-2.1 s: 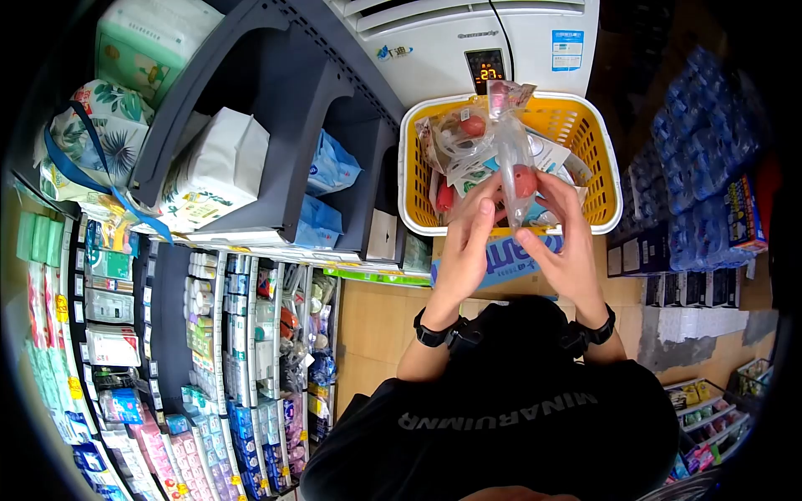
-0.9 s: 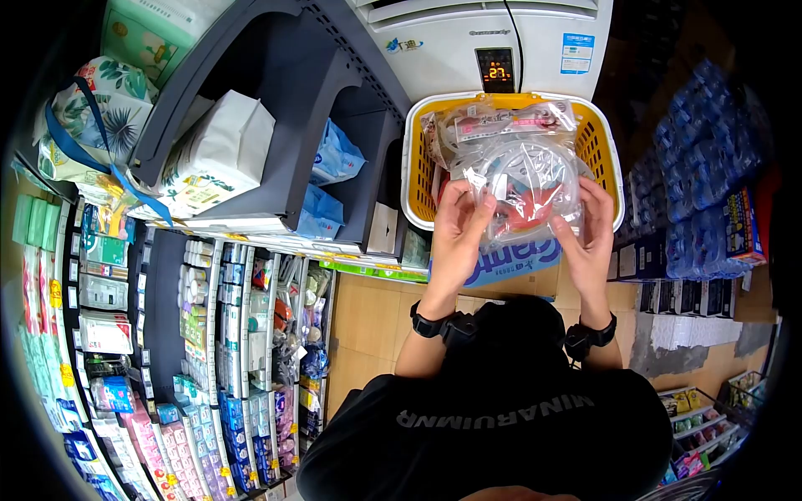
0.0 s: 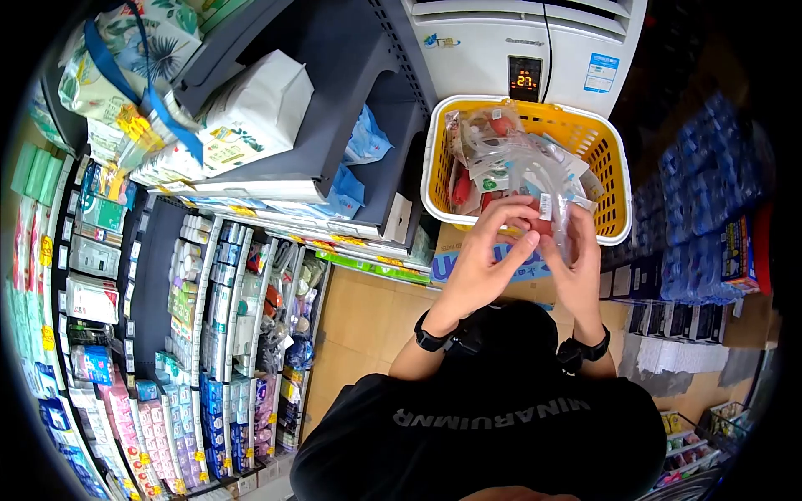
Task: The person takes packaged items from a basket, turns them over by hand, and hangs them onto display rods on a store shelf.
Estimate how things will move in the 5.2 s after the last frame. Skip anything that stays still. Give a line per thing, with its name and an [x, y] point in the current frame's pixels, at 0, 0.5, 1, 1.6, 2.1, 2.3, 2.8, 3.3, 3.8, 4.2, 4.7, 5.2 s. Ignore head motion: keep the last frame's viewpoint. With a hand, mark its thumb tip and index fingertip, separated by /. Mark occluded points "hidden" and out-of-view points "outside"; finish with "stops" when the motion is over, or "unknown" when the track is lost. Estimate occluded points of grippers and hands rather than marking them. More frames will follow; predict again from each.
bagged clear siphon hose with red bulb: [536, 197] [489, 222] [332, 291] [251, 381] [243, 369] [230, 355] [208, 300] [196, 278] [175, 248] [171, 229] [169, 216] [167, 210]
left hand: [536, 239]/[537, 217] [431, 244]/[397, 210] [286, 321]/[279, 295] [212, 399]/[207, 394] [208, 381]/[207, 375] [200, 364]/[201, 359] [178, 306]/[184, 302] [171, 278]/[174, 275] [158, 247]/[162, 246] [161, 228]/[165, 229] [155, 215]/[159, 213] [152, 209]/[155, 208]
right hand: [539, 241]/[555, 207] [530, 253]/[531, 209] [354, 309]/[343, 274] [262, 376]/[258, 364] [254, 369]/[249, 359] [238, 355]/[230, 344] [208, 296]/[206, 290] [193, 266]/[195, 264] [172, 239]/[171, 226] [154, 217]/[154, 209] [151, 202]/[155, 198] [148, 199]/[151, 196]

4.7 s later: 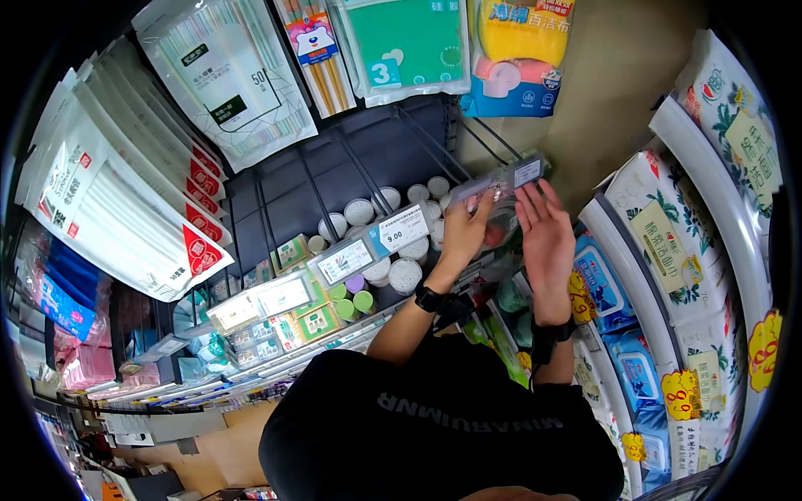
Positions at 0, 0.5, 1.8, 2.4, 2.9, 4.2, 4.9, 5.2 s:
bagged clear siphon hose with red bulb: [499, 223] [500, 202] [474, 159] [448, 136] [447, 148] stops
left hand: [491, 193]/[488, 189] [501, 178]/[496, 177] [470, 141]/[458, 141] [444, 117]/[435, 117] [435, 152]/[409, 143] outside/[475, 500] outside outside
right hand: [552, 204]/[536, 181] [564, 200]/[546, 176] [544, 214]/[526, 193] [549, 243]/[529, 221] [542, 263]/[525, 237] outside/[533, 497] outside outside

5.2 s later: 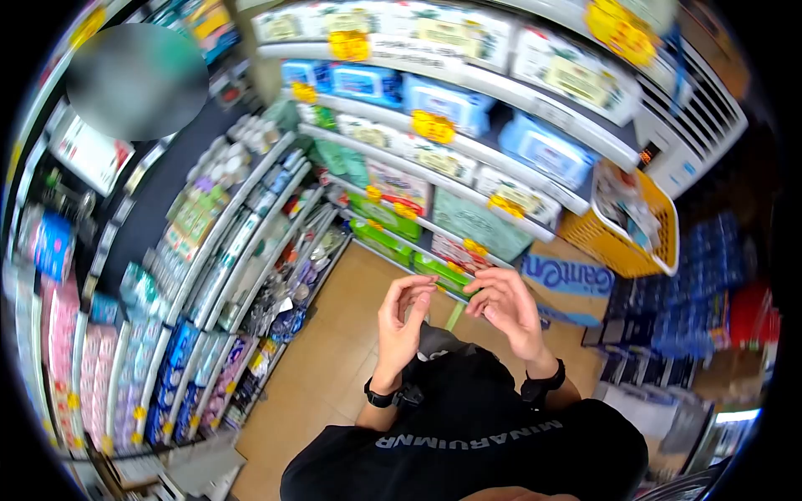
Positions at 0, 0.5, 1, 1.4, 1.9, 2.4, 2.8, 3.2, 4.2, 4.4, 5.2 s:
bagged clear siphon hose with red bulb: [617, 190] [617, 190] [617, 190] [617, 190] [622, 179] [621, 178] [624, 173] [643, 177] [650, 218] [655, 214] [646, 215]
left hand: [430, 294]/[429, 280] [555, 295]/[556, 283] [637, 218]/[630, 202] [623, 183]/[616, 182] [628, 184]/[625, 181] [626, 183]/[619, 180] [630, 178]/[621, 171] [651, 178]/[647, 168] [652, 191]/[647, 185] [662, 221]/[655, 210] [651, 219]/[646, 213]
right hand: [487, 309]/[482, 274] [611, 317]/[614, 291] [673, 276]/[671, 260] [682, 258]/[679, 243] [680, 250]/[676, 237] [677, 248]/[674, 235] [676, 246]/[673, 234] [674, 246]/[672, 230] [666, 243]/[670, 228] [673, 237]/[673, 229] [666, 235]/[672, 227]

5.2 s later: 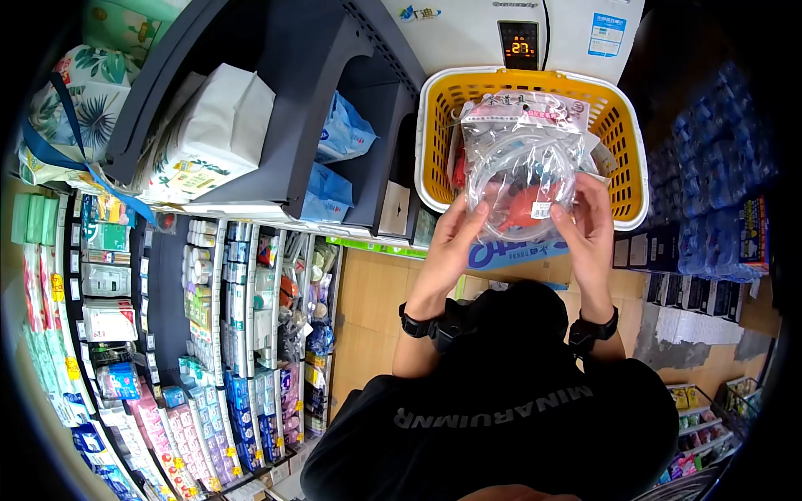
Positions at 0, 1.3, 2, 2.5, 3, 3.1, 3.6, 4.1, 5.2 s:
bagged clear siphon hose with red bulb: [523, 167] [535, 166] [523, 166] [526, 166] [543, 171] [536, 184] [419, 254] [294, 336] [229, 351]
left hand: [484, 205]/[493, 183] [508, 206]/[491, 172] [503, 207]/[497, 183] [516, 222]/[499, 194] [528, 268]/[525, 231] [515, 270]/[509, 236] [380, 271]/[346, 238] [259, 346]/[255, 332] [206, 355]/[209, 348]
right hand: [554, 207]/[570, 179] [569, 217]/[555, 185] [553, 215]/[569, 174] [535, 229]/[547, 190] [540, 224]/[552, 181] [543, 225]/[547, 186] [455, 275]/[438, 245] [312, 339]/[298, 321] [237, 346]/[235, 336]

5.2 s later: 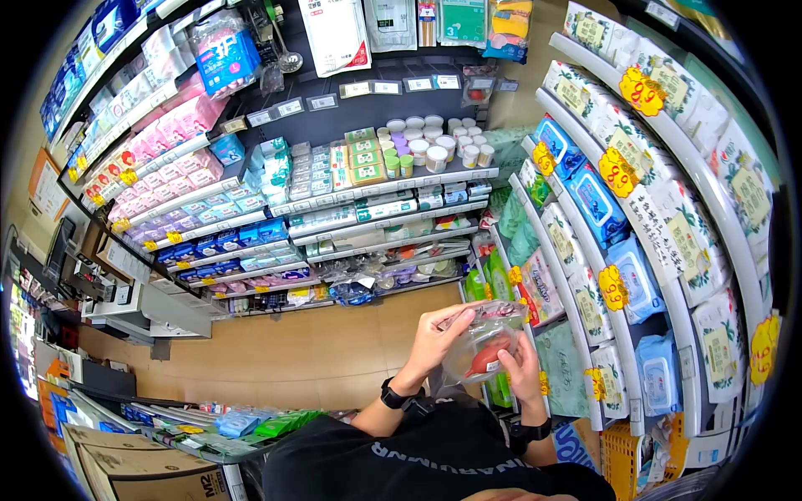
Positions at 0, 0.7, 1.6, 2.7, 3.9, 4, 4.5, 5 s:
bagged clear siphon hose with red bulb: [484, 341] [493, 222] [483, 144] [490, 102] [495, 99] stops
left hand: [476, 315]/[482, 310] [477, 194]/[480, 199] [478, 124]/[481, 128] [494, 94]/[496, 97] [501, 87]/[497, 90] stops
right hand: [500, 352]/[500, 334] [507, 229]/[504, 219] [499, 157]/[502, 148] [516, 97]/[517, 91] stops

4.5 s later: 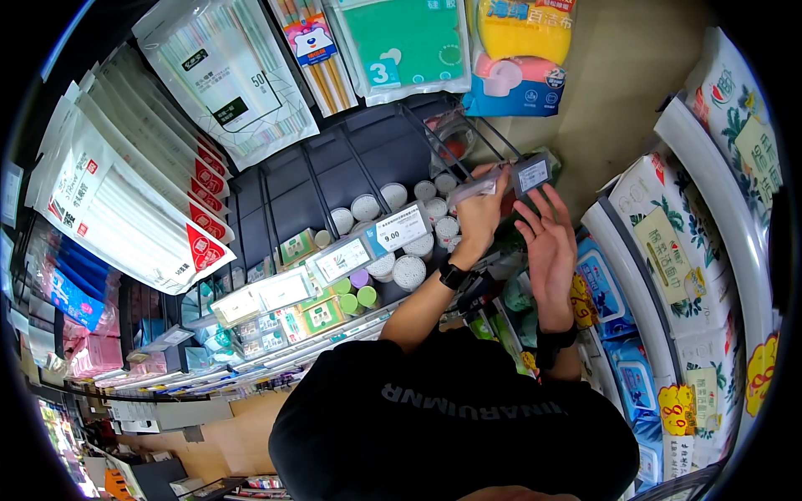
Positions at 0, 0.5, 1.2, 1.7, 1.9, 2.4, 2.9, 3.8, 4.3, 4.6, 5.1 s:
bagged clear siphon hose with red bulb: [500, 195] [500, 195] [486, 171] [465, 145] [463, 144] [454, 137] [457, 145] [457, 145] [457, 145] [457, 145] [456, 137]
left hand: [506, 171]/[499, 168] [508, 168]/[503, 165] [494, 157]/[482, 154] [464, 134]/[452, 136] [463, 133]/[449, 131] [451, 123]/[437, 125] [455, 200]/[422, 183] [474, 371]/[472, 356] [472, 234]/[443, 200] [460, 178]/[416, 155] [446, 150]/[425, 135]

